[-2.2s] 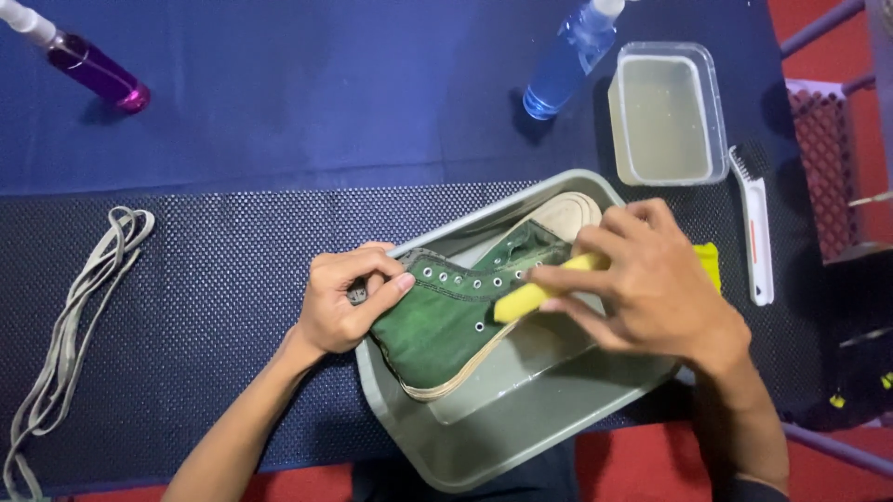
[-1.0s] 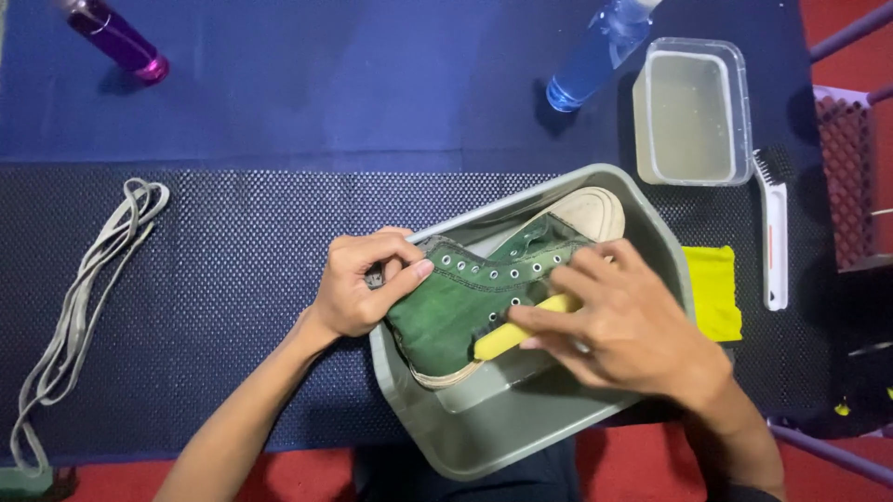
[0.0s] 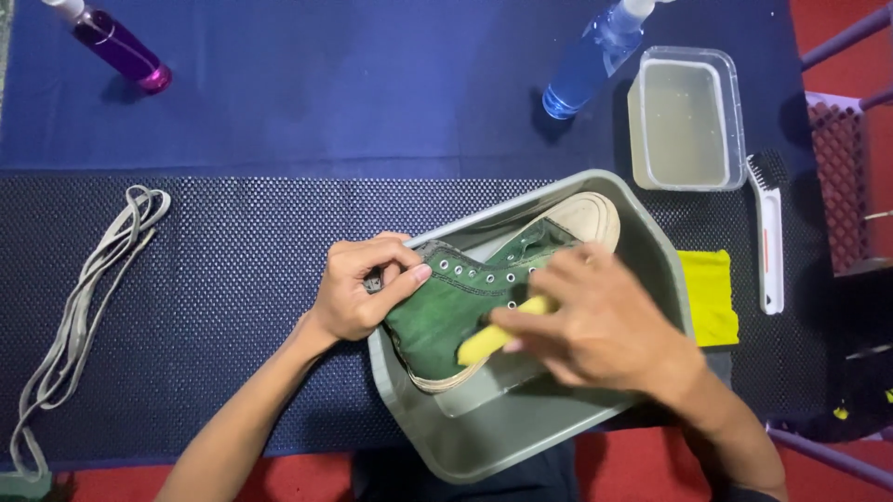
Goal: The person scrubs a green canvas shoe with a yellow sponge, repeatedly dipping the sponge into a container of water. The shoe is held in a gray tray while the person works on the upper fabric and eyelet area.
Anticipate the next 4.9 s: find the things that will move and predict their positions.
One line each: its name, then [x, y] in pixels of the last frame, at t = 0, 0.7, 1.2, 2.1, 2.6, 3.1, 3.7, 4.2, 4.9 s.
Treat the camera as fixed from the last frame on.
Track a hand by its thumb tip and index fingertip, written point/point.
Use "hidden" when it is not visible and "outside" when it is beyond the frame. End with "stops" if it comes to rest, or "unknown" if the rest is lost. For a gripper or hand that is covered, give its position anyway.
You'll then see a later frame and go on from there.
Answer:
yellow scrub brush: [513, 323] [717, 304] [707, 312] [707, 312] [707, 312] [707, 312] [707, 312] [707, 312] [599, 293]
blue spray bottle: [594, 60] [594, 60] [594, 60] [773, 163] [678, 402] [781, 348] [622, 68] stops
green canvas shoe: [483, 296] [501, 295] [495, 294] [480, 292] stops
right hand: [508, 346]/[500, 319] [725, 302]/[734, 305] [713, 166]/[795, 85] [798, 190]/[825, 121] [688, 433]/[602, 359] [755, 401]/[747, 285] [608, 51]/[630, 20] [710, 307]/[767, 254] [661, 293]/[594, 280]

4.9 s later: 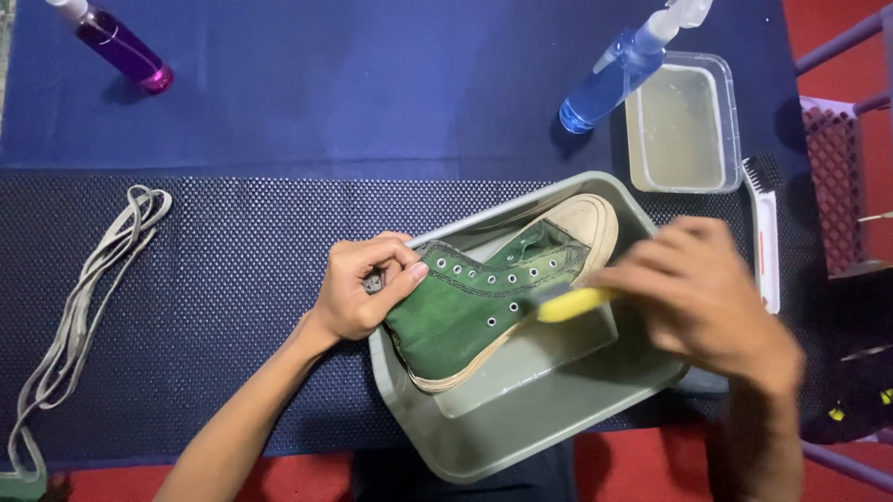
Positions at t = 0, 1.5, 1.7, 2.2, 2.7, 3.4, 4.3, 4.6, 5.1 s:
yellow scrub brush: [600, 294] [528, 249] [531, 242] [541, 243] [546, 249] [553, 246] [547, 275] [564, 255] [564, 236]
right hand: [661, 295]/[595, 282] [542, 261]/[504, 251] [525, 255]/[506, 250] [537, 251]/[521, 247] [529, 251]/[538, 249] [527, 247]/[551, 240] [510, 297]/[544, 294] [527, 259]/[563, 268] [531, 236]/[561, 240]

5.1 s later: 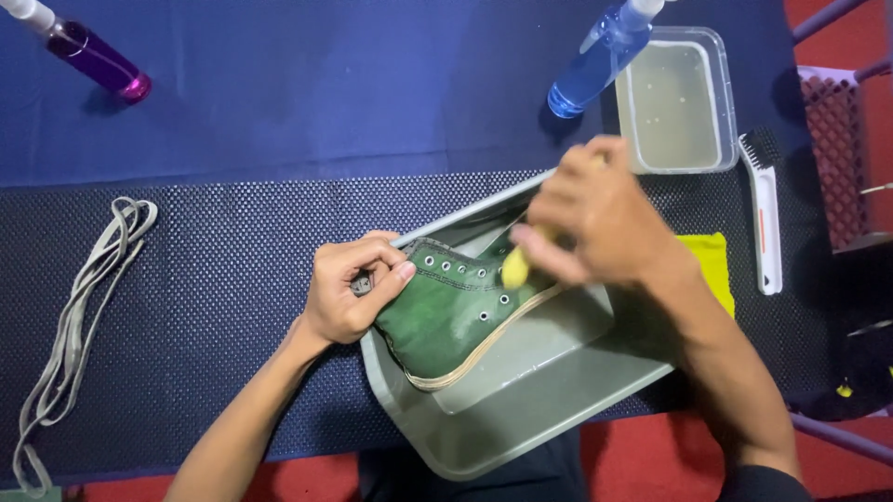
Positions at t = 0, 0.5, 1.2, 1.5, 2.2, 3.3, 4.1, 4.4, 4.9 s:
yellow scrub brush: [547, 229] [540, 219] [527, 228] [521, 239] [545, 220] [550, 226] [553, 246] [558, 227] [540, 208]
right hand: [516, 230]/[548, 232] [510, 221]/[532, 216] [498, 245]/[513, 235] [484, 264]/[498, 254] [509, 240]/[518, 232] [508, 245]/[528, 242] [516, 257]/[537, 252] [514, 249]/[537, 244] [495, 227]/[521, 219]

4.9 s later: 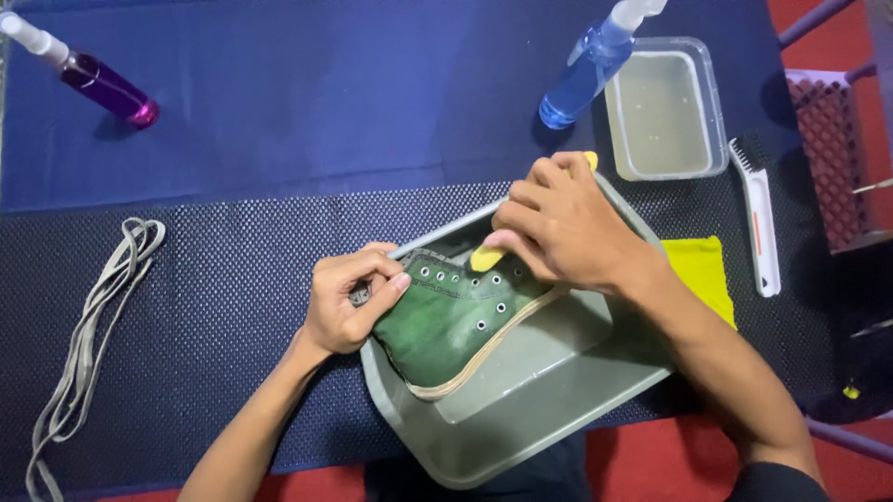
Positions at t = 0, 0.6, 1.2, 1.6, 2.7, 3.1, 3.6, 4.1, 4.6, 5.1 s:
yellow scrub brush: [530, 216] [509, 245] [508, 244] [517, 226] [514, 241] [502, 254] [511, 227] [522, 237] [522, 266] [512, 312]
right hand: [487, 236]/[513, 227] [472, 275]/[491, 260] [469, 275]/[491, 258] [474, 256]/[498, 237] [477, 275]/[502, 257] [467, 290]/[485, 270] [468, 259]/[494, 240] [485, 267]/[503, 250] [485, 302]/[503, 283] [469, 353]/[494, 333]

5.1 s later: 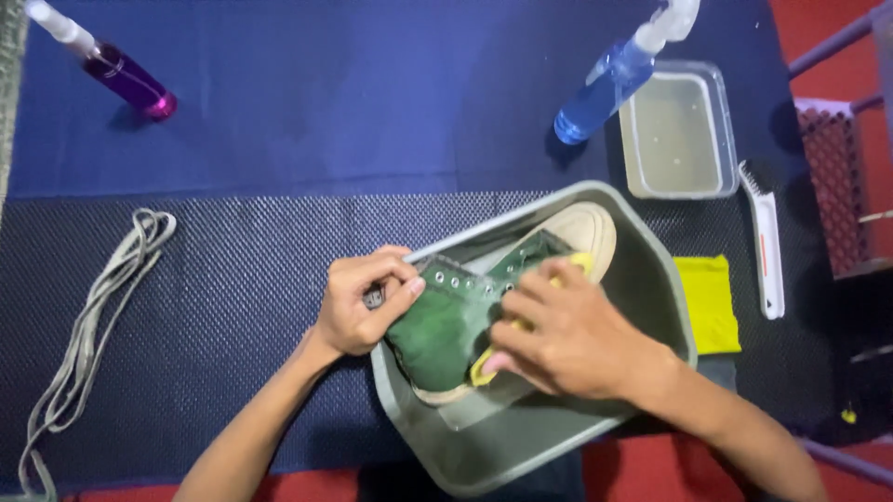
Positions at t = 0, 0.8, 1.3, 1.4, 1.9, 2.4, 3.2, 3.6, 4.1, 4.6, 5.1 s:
yellow scrub brush: [527, 321] [571, 298] [738, 182] [742, 181] [779, 157] [603, 287] [569, 241] [556, 243] [521, 266] [519, 237] [499, 264]
green canvas shoe: [486, 308] [482, 304] [503, 303] [507, 303] [498, 300] [492, 302] [486, 305] stops
right hand: [484, 359]/[508, 340] [520, 325]/[544, 316] [751, 178]/[763, 166] [749, 179]/[761, 170] [795, 160]/[788, 152] [568, 328]/[576, 293] [552, 257]/[540, 266] [533, 273]/[532, 275] [506, 300]/[502, 304] [485, 273]/[494, 271] [461, 297]/[467, 298]

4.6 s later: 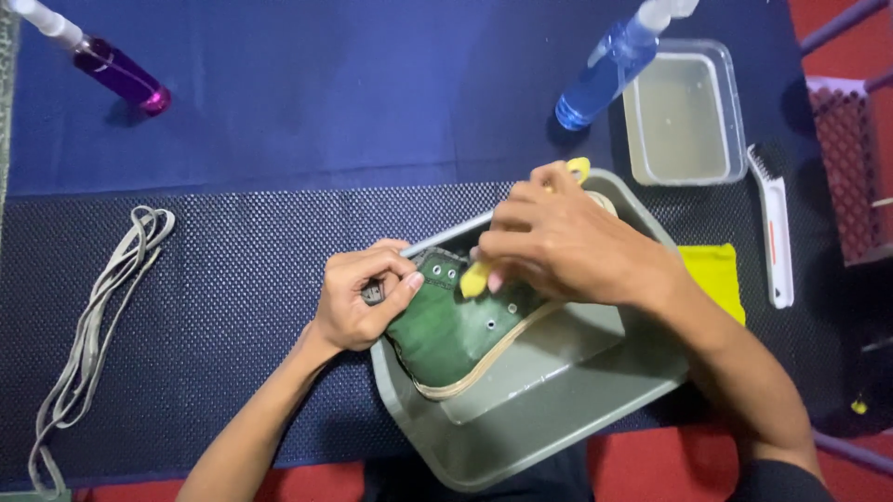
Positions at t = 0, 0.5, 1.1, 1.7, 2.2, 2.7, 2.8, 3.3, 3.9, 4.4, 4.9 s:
yellow scrub brush: [519, 231] [500, 260] [513, 230] [505, 258] [515, 267] [486, 286] [489, 272] [491, 288] [509, 283] [517, 319] [535, 326]
right hand: [486, 269]/[495, 267] [462, 293]/[467, 295] [469, 275]/[481, 258] [474, 288]/[477, 290] [486, 296]/[477, 287] [451, 303]/[453, 311] [456, 293]/[456, 298] [453, 314]/[461, 312] [473, 327]/[488, 315] [484, 375]/[488, 355] [509, 351]/[505, 351]

